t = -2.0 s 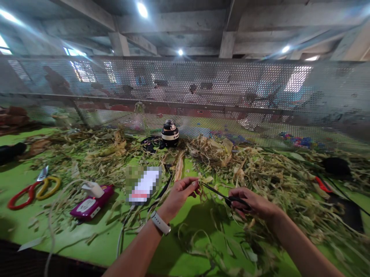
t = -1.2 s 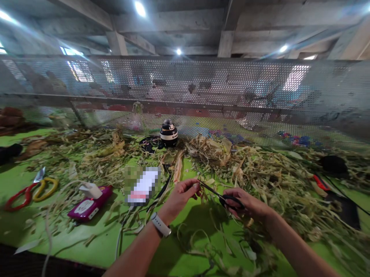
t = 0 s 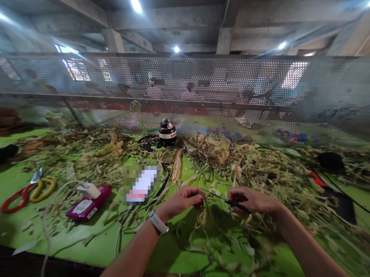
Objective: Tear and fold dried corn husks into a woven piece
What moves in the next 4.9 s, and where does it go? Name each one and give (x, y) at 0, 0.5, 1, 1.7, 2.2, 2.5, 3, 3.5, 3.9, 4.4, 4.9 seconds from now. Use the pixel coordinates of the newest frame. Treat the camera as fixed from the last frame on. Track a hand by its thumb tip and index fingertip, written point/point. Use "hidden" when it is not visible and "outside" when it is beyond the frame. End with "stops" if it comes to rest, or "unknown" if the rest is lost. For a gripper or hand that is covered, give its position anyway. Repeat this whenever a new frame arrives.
black-handled scissors: (228, 202) (228, 199) (228, 200) (227, 201) (227, 201) (228, 200) (228, 186) (223, 188) (221, 193) stops
small woven corn husk piece: (204, 199) (204, 199) (203, 198) (204, 199) (204, 199) (204, 199) (205, 189) (196, 177) (200, 180) stops
left hand: (206, 199)/(206, 201) (206, 197)/(205, 202) (204, 195)/(204, 198) (206, 198)/(205, 201) (206, 198)/(205, 201) (205, 196)/(205, 199) (201, 189)/(202, 188) (191, 178)/(189, 173) (197, 183)/(195, 178) (201, 185)/(199, 180) (202, 186)/(200, 180)
right hand: (230, 209)/(235, 207) (231, 208)/(237, 205) (232, 207)/(235, 205) (229, 210)/(234, 207) (228, 210)/(233, 207) (228, 210)/(234, 205) (228, 191)/(233, 193) (222, 192)/(228, 197) (220, 197)/(227, 201) stops

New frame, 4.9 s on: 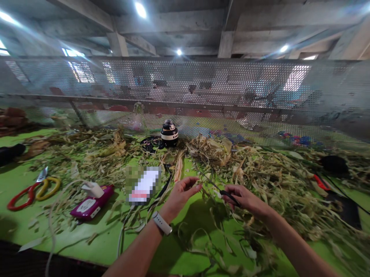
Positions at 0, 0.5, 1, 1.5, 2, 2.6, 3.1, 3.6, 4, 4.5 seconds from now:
black-handled scissors: (223, 192) (223, 192) (227, 185) (220, 194) (216, 193) (218, 189) (216, 192) stops
small woven corn husk piece: (203, 182) (203, 182) (204, 184) (192, 180) (199, 181) (197, 176) (199, 172) (203, 175) stops
left hand: (203, 187)/(201, 181) (203, 187)/(201, 182) (199, 184)/(198, 182) (191, 175)/(190, 177) (194, 180)/(193, 178) (191, 177)/(187, 178) (192, 178)/(189, 175) (202, 183)/(199, 176) stops
right hand: (222, 196)/(227, 202) (221, 196)/(228, 201) (225, 187)/(231, 193) (220, 201)/(226, 203) (215, 197)/(221, 202) (217, 194)/(223, 199) (216, 197)/(223, 203) stops

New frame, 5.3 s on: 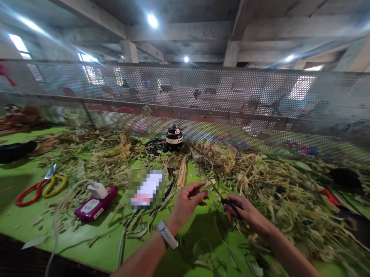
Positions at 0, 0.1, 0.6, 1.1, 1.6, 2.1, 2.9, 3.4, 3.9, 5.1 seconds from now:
black-handled scissors: (223, 201) (223, 201) (226, 200) (229, 193) (230, 195) (231, 200) (226, 198) stops
small woven corn husk piece: (209, 185) (209, 185) (208, 187) (203, 187) (204, 194) (206, 196) (217, 209) (218, 207) (219, 207) (217, 204)
left hand: (207, 193)/(205, 185) (207, 193)/(205, 186) (205, 192)/(204, 184) (203, 187)/(200, 185) (203, 188)/(199, 186) (210, 196)/(202, 190) (218, 211)/(212, 198) (217, 208)/(214, 213) (218, 216)/(213, 216) (215, 207)/(211, 214)
right hand: (222, 204)/(228, 212) (222, 204)/(229, 212) (223, 203)/(232, 208) (229, 195)/(233, 198) (234, 201)/(235, 195) (236, 204)/(238, 204) (222, 207)/(219, 213) (223, 205)/(220, 206) (227, 207)/(221, 208) (225, 205)/(218, 204)

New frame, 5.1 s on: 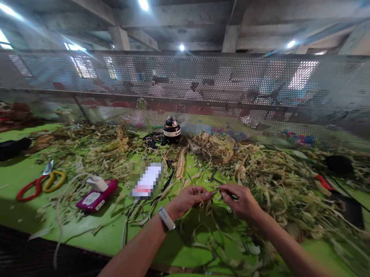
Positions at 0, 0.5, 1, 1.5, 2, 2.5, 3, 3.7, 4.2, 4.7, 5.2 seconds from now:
small woven corn husk piece: (215, 192) (216, 195) (216, 191) (216, 190) (218, 190) (216, 194) (213, 200) (200, 176) (211, 185) (210, 190) (216, 187)
left hand: (213, 195)/(209, 201) (213, 200)/(211, 201) (211, 200)/(213, 193) (213, 199)/(213, 192) (213, 203)/(211, 195) (216, 203)/(212, 203) (212, 204)/(208, 212) (197, 175)/(195, 184) (212, 191)/(212, 190) (211, 193)/(213, 187) (213, 199)/(211, 184)
right hand: (223, 193)/(217, 192) (222, 193)/(218, 192) (225, 189)/(219, 188) (224, 187)/(220, 187) (227, 183)/(223, 182) (228, 182)/(226, 180) (228, 181)/(227, 179) (225, 183)/(221, 180) (221, 193)/(211, 188) (220, 190)/(218, 202) (223, 184)/(225, 190)

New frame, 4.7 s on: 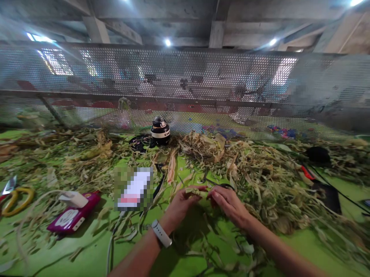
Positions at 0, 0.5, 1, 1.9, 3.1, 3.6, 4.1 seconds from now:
small woven corn husk piece: (202, 194) (209, 190) (215, 182) hidden hidden hidden hidden
large yellow-green corn husk bundle: (212, 147) (212, 147) (212, 147) (211, 147) (205, 167) (193, 173) (204, 174)
left hand: (203, 197)/(206, 189) (206, 202)/(203, 186) (198, 187)/(199, 184) (199, 188)/(199, 189) (196, 186)/(191, 173) (204, 187)/(196, 175) (204, 191)/(202, 178)
right hand: (213, 193)/(211, 205) (215, 186)/(217, 192) (223, 179)/(225, 185) (225, 144)/(227, 143) (208, 202)/(199, 191) (205, 222)/(199, 219) (213, 182)/(214, 188)

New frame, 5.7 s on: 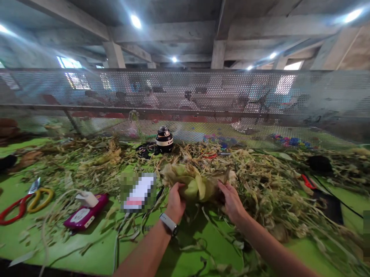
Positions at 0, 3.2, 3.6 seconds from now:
large yellow-green corn husk bundle: (197, 185) (209, 195) (216, 193)
left hand: (185, 183)/(185, 182) (212, 190)/(216, 193) (219, 185)/(222, 190)
right hand: (218, 182)/(214, 183) (209, 227)/(203, 231) (207, 243)/(206, 248)

